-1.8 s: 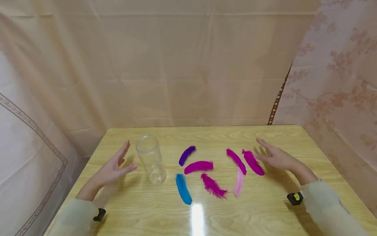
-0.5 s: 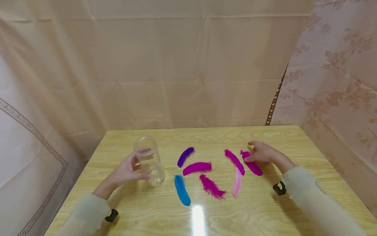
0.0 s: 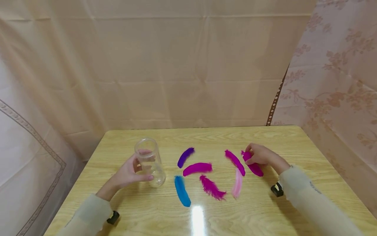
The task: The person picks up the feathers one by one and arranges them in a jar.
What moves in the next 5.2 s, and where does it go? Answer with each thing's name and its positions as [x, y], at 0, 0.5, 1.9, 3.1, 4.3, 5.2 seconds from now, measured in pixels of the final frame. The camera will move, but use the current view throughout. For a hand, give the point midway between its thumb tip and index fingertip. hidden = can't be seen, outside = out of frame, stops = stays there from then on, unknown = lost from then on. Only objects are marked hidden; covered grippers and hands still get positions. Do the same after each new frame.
broad magenta feather: [253, 164] [253, 163] [251, 156] [231, 150] [211, 145] [203, 140]
right hand: [247, 158] [247, 158] [243, 152] [225, 146] [210, 144] [203, 142]

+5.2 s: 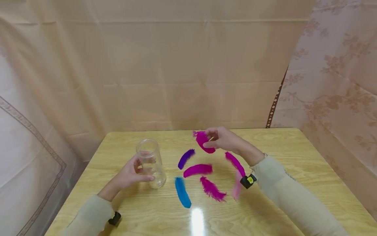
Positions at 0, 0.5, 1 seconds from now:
broad magenta feather: [204, 142] [199, 143] [190, 143]
right hand: [203, 143] [198, 138] [187, 136]

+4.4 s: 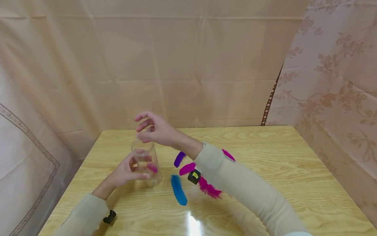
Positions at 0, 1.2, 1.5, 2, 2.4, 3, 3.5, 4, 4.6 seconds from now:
curved magenta feather: [229, 155] [229, 155] [229, 155] [229, 155] [229, 155] [229, 155] [229, 155] [229, 155] [240, 158]
right hand: [136, 129] [175, 115] [200, 110] [225, 114] [236, 124] [240, 133] [240, 140] [240, 147] [238, 150]

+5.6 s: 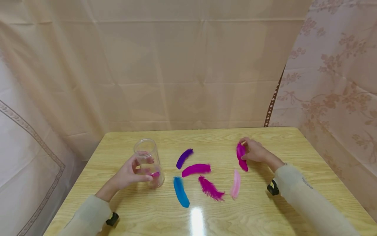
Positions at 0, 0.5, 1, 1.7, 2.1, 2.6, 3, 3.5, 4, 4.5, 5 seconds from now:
curved magenta feather: [242, 157] [240, 154] [234, 149] [226, 142] [219, 141] [207, 145] [198, 145] [189, 147] [185, 146] [176, 145] [171, 144]
right hand: [240, 151] [238, 147] [234, 143] [225, 137] [219, 137] [205, 141] [196, 140] [187, 142] [183, 141] [174, 139] [169, 138]

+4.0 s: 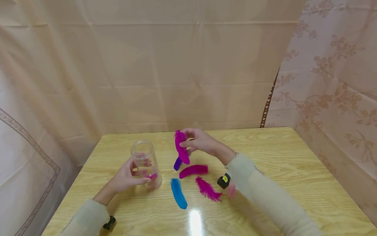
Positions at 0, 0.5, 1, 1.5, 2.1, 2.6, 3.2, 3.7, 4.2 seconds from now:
curved magenta feather: [181, 147] [173, 146] [168, 144] [161, 139] [146, 130] [141, 132] [140, 136] [140, 140] [142, 151]
right hand: [179, 142] [170, 140] [165, 139] [158, 134] [144, 124] [140, 126] [138, 132] stops

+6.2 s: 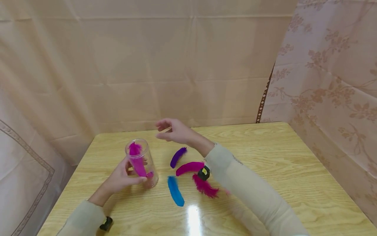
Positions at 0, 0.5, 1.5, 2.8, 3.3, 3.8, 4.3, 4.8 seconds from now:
right hand: [156, 131] [166, 134] [181, 146] [183, 154] [182, 155] stops

